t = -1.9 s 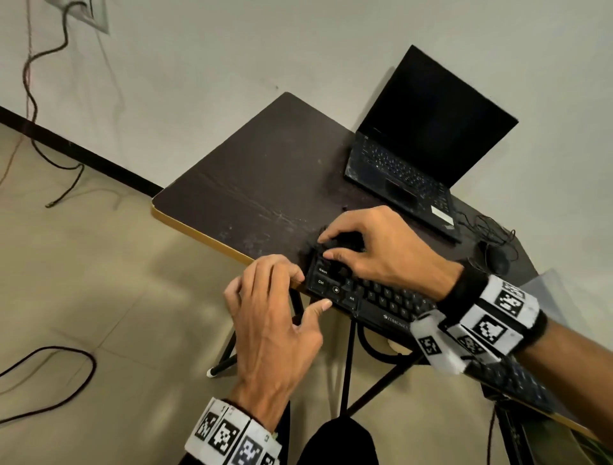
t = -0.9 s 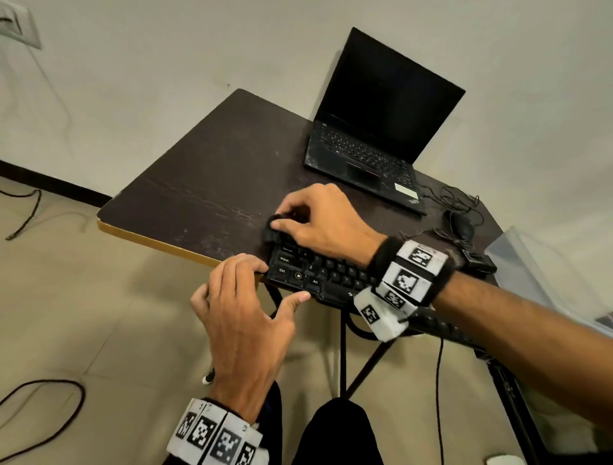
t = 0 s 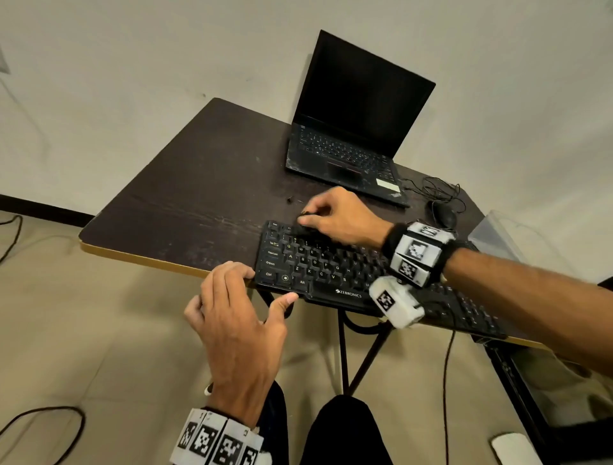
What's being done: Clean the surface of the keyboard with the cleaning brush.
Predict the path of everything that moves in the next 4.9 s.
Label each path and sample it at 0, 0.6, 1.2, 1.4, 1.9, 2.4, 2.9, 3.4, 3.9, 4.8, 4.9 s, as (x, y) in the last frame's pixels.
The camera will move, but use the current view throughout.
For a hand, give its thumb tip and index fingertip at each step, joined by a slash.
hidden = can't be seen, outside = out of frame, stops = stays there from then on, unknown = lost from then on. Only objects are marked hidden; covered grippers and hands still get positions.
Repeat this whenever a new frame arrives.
small black cleaning cloth: (309, 223) (373, 238) (362, 235) (314, 221) (286, 216) (346, 233) (399, 255) (307, 225) (379, 250) (313, 232) (341, 241)
left hand: (294, 301)/(255, 279) (293, 295)/(255, 278) (291, 294)/(254, 277) (294, 296)/(255, 277) (295, 299)/(255, 279) (292, 293)/(253, 278) (291, 294)/(253, 278) (289, 296)/(252, 277) (286, 294)/(249, 278) stops
right hand: (300, 219)/(304, 226) (364, 242)/(368, 243) (352, 239)/(350, 238) (305, 228)/(304, 224) (277, 219)/(277, 218) (339, 236)/(336, 237) (393, 255)/(390, 253) (293, 231)/(297, 229) (372, 252)/(371, 250) (314, 235)/(302, 236) (343, 243)/(334, 244)

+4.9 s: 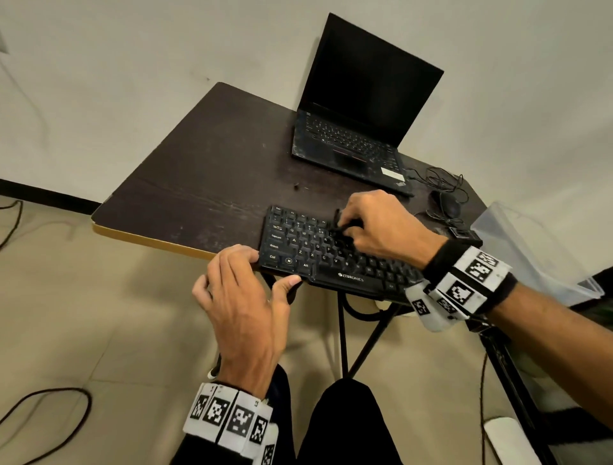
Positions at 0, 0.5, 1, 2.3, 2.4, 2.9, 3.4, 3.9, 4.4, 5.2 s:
small black cleaning cloth: (349, 227) (386, 239) (283, 217) (396, 264) (405, 266) (273, 244) (366, 268) (359, 275) (313, 268) (419, 288)
left hand: (295, 273)/(259, 261) (294, 278)/(258, 261) (295, 278)/(258, 262) (293, 276)/(257, 261) (293, 276)/(257, 261) (273, 288)/(258, 264) (291, 274)/(259, 261) (291, 275)/(261, 262) (274, 273)/(244, 260) (358, 331)/(355, 314)
right hand: (350, 230)/(341, 231) (381, 248)/(379, 242) (273, 223)/(279, 224) (384, 262)/(383, 260) (393, 264)/(394, 262) (263, 247)/(260, 248) (354, 260)/(352, 262) (353, 272)/(350, 270) (301, 259)/(304, 266) (421, 306)/(419, 287)

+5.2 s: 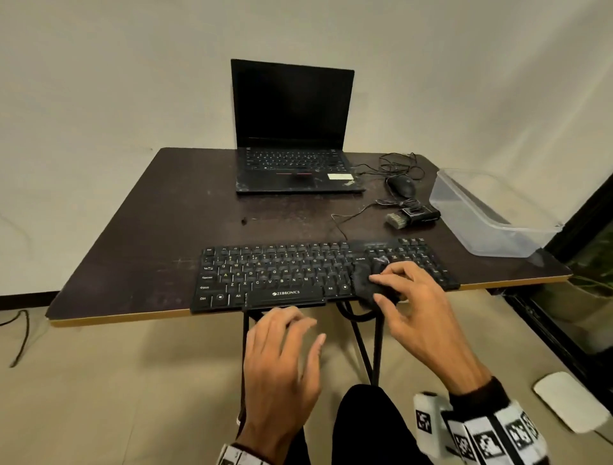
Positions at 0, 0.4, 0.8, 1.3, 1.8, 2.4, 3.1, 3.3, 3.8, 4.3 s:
small black cleaning cloth: (372, 281) (350, 286) (385, 281) (375, 277) (358, 267) (345, 268) (341, 255) (357, 244) (346, 247) (333, 240)
left hand: (319, 341)/(311, 326) (318, 303)/(297, 317) (316, 304)/(289, 318) (309, 308)/(290, 317) (308, 308)/(290, 319) (309, 308)/(292, 320) (307, 305)/(290, 319) (305, 303)/(289, 317) stops
right hand: (378, 297)/(372, 279) (345, 294)/(354, 293) (382, 285)/(393, 287) (367, 279)/(374, 279) (354, 268)/(361, 267) (333, 267)/(343, 271) (333, 254)/(338, 256) (347, 242)/(348, 242) (341, 246)/(339, 246) (321, 237)/(322, 237)

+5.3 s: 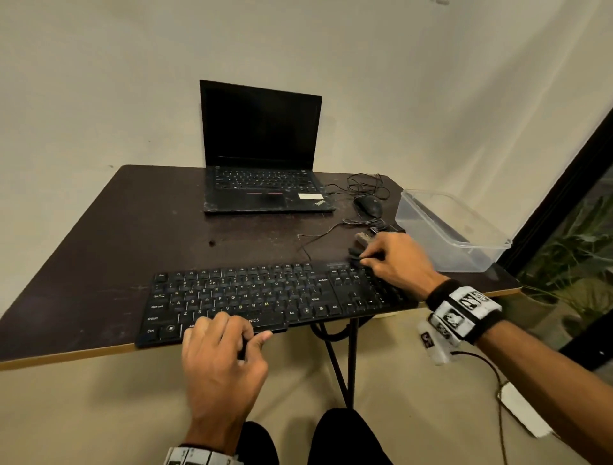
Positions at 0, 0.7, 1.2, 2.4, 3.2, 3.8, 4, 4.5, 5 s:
small black cleaning cloth: (364, 257) (382, 259) (403, 271) (412, 304) (320, 317) (361, 287) (349, 289) (377, 275) (344, 270)
right hand: (364, 260)/(359, 257) (378, 260)/(377, 260) (391, 269)/(392, 271) (416, 309)/(416, 305) (314, 315)/(315, 315) (359, 286)/(359, 286) (339, 287)/(338, 287) (371, 277)/(368, 274) (337, 269)/(335, 264)

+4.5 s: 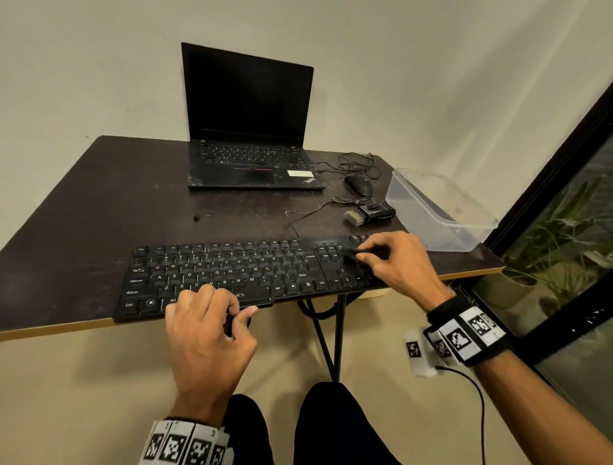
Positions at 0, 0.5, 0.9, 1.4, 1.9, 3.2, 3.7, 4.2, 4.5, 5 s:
small black cleaning cloth: (366, 253) (332, 248) (372, 239) (386, 263) (381, 270) (295, 240) (303, 266) (310, 285) (321, 285) (253, 304)
right hand: (359, 254)/(356, 251) (326, 246)/(323, 241) (367, 237)/(363, 236) (379, 262)/(377, 261) (377, 267)/(376, 264) (300, 244)/(289, 236) (301, 268)/(293, 263) (307, 287)/(300, 280) (320, 286)/(312, 279) (255, 306)/(240, 302)

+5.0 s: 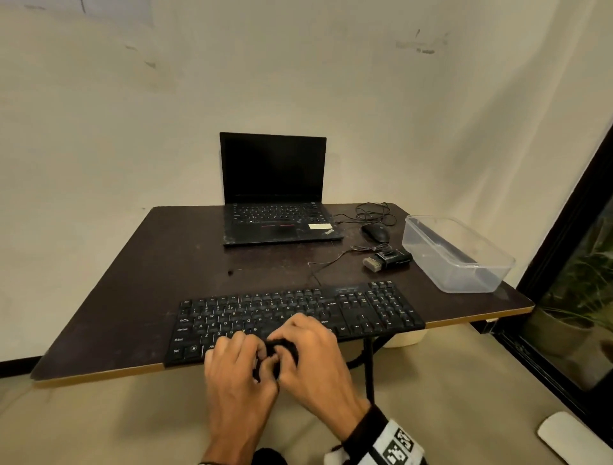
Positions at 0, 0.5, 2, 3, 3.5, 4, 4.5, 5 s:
small black cleaning cloth: (280, 349) (388, 320) (308, 323) (355, 313) (360, 314) (347, 315) (369, 316) (353, 313)
left hand: (269, 360)/(261, 365) (276, 353)/(261, 364) (273, 352)/(251, 380) (277, 354)/(256, 379) stops
right hand: (282, 351)/(268, 347) (387, 324)/(378, 312) (306, 325)/(297, 320) (356, 315)/(346, 317) (362, 318)/(355, 324) (356, 319)/(346, 310) (377, 323)/(376, 332) (351, 309)/(346, 307)

